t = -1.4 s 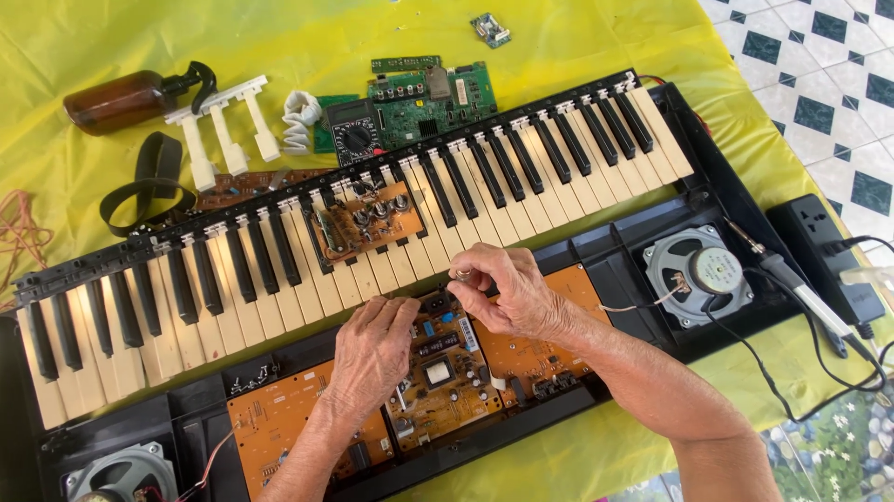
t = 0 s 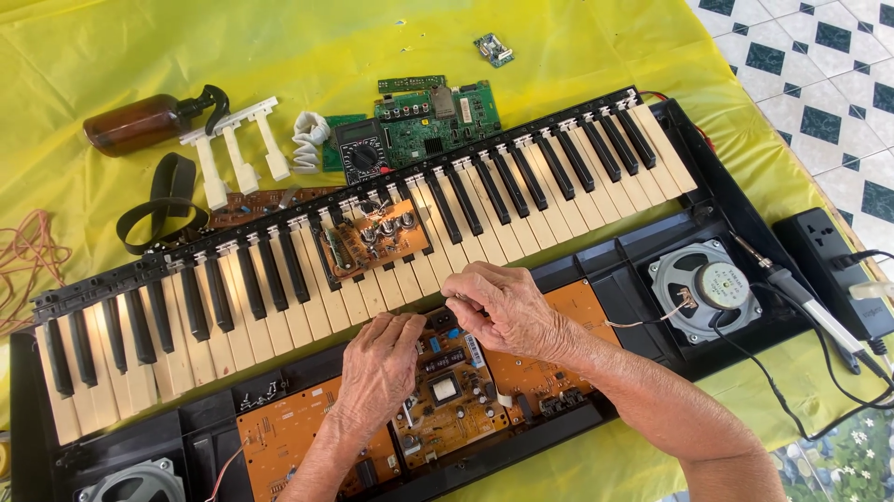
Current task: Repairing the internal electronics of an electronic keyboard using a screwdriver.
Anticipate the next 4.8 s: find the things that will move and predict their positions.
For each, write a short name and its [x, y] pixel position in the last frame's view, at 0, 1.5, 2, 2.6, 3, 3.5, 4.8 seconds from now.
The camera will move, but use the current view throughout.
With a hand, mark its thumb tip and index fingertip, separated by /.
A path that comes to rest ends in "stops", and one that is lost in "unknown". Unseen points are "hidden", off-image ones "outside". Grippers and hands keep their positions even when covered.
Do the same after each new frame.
small metal-capped tester screwdriver: [471, 305] [496, 332] [485, 341] [477, 340] [483, 340] [483, 335] [478, 331]
left hand: [407, 336]/[418, 318] [407, 337]/[422, 322] [409, 338]/[422, 322] [408, 337]/[422, 315] [405, 335]/[420, 299] stops
right hand: [451, 296]/[450, 296] [512, 341]/[508, 327] [485, 343]/[485, 337] [468, 347]/[469, 334] [468, 346]/[474, 334] [467, 339]/[474, 333] [462, 331]/[469, 325]

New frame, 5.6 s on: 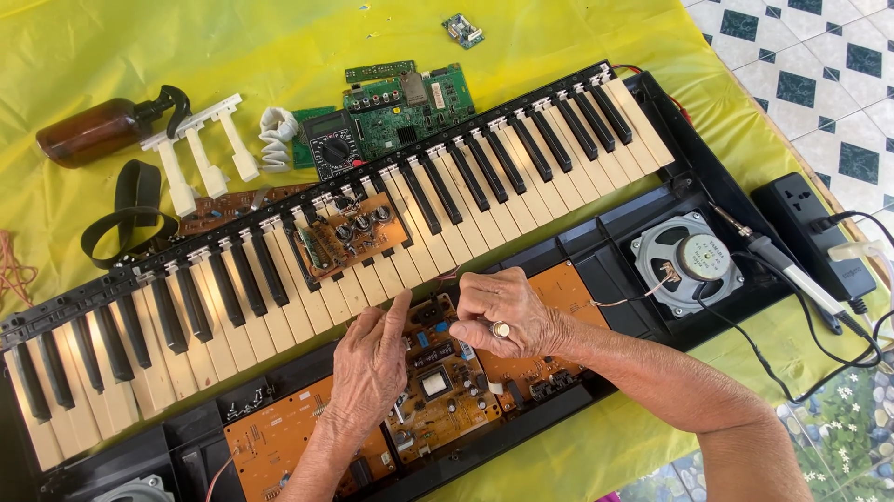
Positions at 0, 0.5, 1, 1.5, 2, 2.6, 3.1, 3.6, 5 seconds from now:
small metal-capped tester screwdriver: [489, 328] [482, 293] [490, 302] [486, 292] [490, 295] [504, 293] [492, 301] stops
left hand: [390, 329]/[402, 294] [389, 333]/[401, 297] [389, 333]/[403, 300] [392, 331]/[403, 300] [391, 332]/[403, 302] [391, 335]/[402, 301] [391, 336]/[405, 311] [419, 329]/[409, 327] [398, 319]/[402, 323]
right hand: [451, 325]/[474, 325] [441, 282]/[475, 294] [451, 288]/[480, 303] [458, 272]/[480, 292] [453, 288]/[471, 307] [459, 312]/[456, 306] [461, 322]/[452, 307] [447, 319]/[454, 315] [449, 322]/[445, 305]

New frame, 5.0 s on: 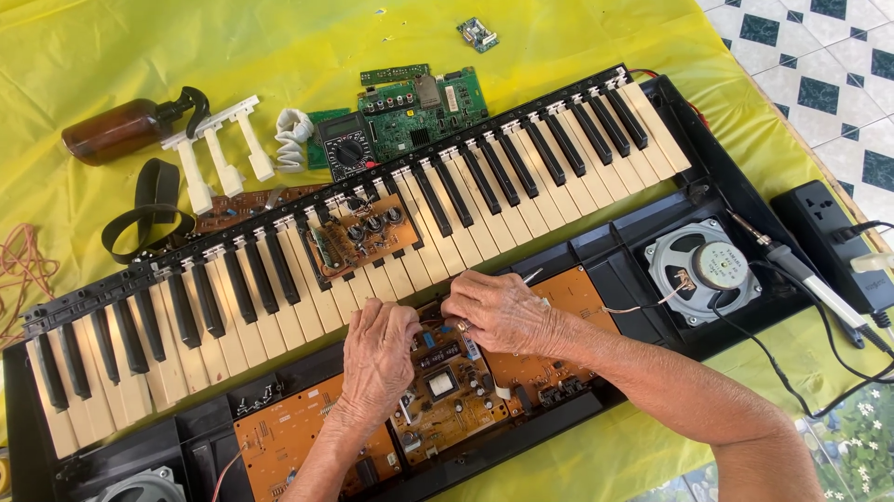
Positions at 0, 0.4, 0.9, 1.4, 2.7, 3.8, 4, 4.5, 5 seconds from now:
small metal-capped tester screwdriver: [497, 303] [499, 296] [491, 302] [492, 300] [489, 327] [489, 290] [489, 287] stops
left hand: [406, 322]/[410, 327] [416, 320]/[413, 323] [414, 323]/[414, 324] [408, 328]/[413, 326] [402, 340]/[410, 338] stops
right hand: [458, 327]/[454, 310] [462, 326]/[453, 306] [469, 315]/[474, 296] [470, 317]/[472, 309] [451, 336]/[469, 333] [475, 263]/[478, 293] [477, 256]/[483, 288] stops

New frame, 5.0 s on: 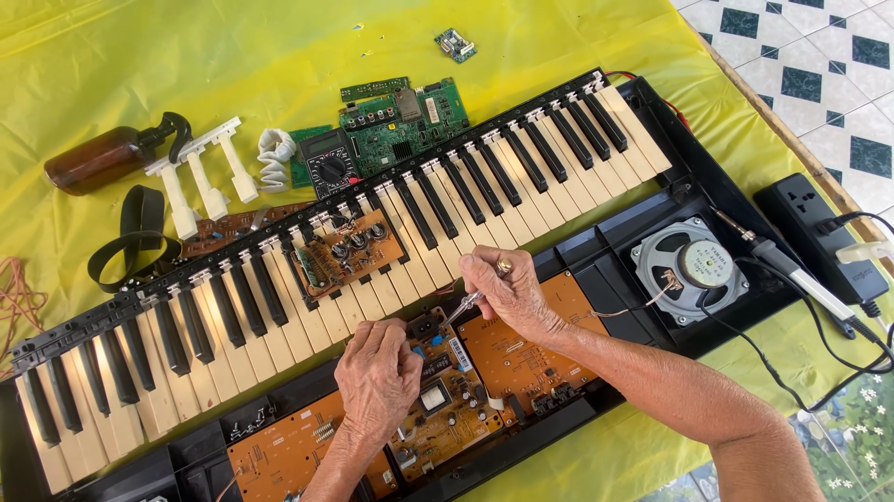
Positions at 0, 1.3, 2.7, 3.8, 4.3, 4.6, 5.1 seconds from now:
small metal-capped tester screwdriver: [478, 293] [479, 299] [436, 307] [462, 315] [436, 333] [434, 331] [429, 326]
left hand: [392, 356]/[399, 357] [391, 356]/[398, 356] [376, 339]/[380, 342] [373, 349]/[376, 349] [381, 341]/[381, 346] [384, 341]/[383, 350] [391, 339]/[389, 344]
right hand: [465, 266]/[468, 295] [460, 272]/[470, 303] [405, 331]/[409, 318] [429, 335]/[429, 324] [416, 337]/[426, 329] [415, 334]/[424, 330] [408, 325]/[414, 328]

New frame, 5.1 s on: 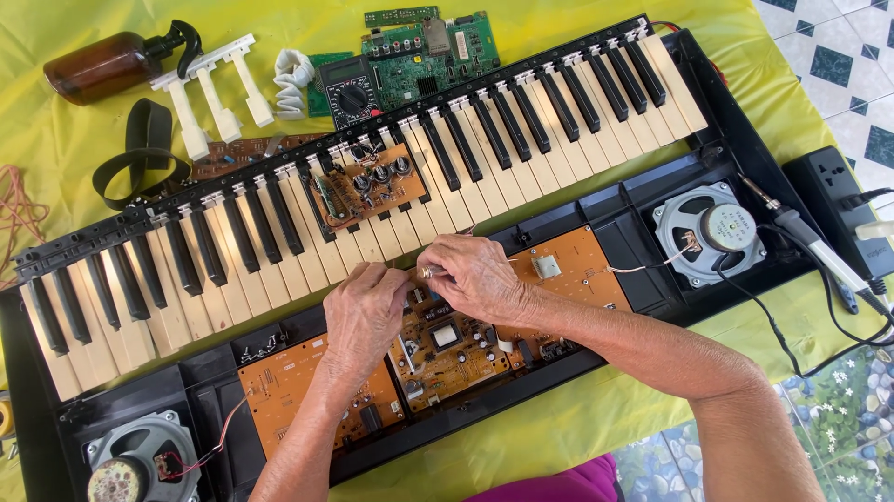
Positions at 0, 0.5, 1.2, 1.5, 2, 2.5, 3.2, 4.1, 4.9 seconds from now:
small metal-capped tester screwdriver: [444, 272] [443, 259] [455, 264] [454, 267] [449, 273] [452, 249] [450, 277] [451, 271] [449, 265]
right hand: [424, 269]/[429, 272] [422, 259]/[427, 268] [422, 275]/[432, 273] [425, 280]/[430, 274] [426, 282]/[430, 273] [431, 256]/[437, 257] [421, 287]/[424, 278] [426, 278]/[431, 274] [427, 271]/[433, 269]

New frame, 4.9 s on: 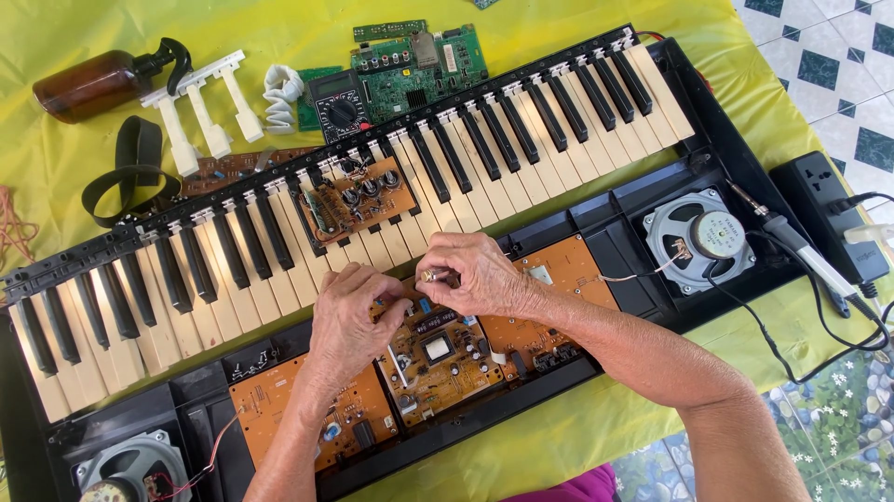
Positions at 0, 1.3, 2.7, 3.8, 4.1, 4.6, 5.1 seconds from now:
small metal-capped tester screwdriver: [440, 275] [453, 238] [472, 251] [472, 262] stops
left hand: [404, 300]/[401, 297] [400, 285]/[399, 283] [345, 317]/[347, 310] [343, 314]/[350, 319] [350, 316]/[354, 319] [353, 323]/[351, 322] [347, 326]/[350, 329]
right hand: [419, 281]/[424, 279] [427, 237]/[431, 240] [440, 265]/[447, 261] [446, 272]/[447, 271] [444, 275]/[448, 274] stops

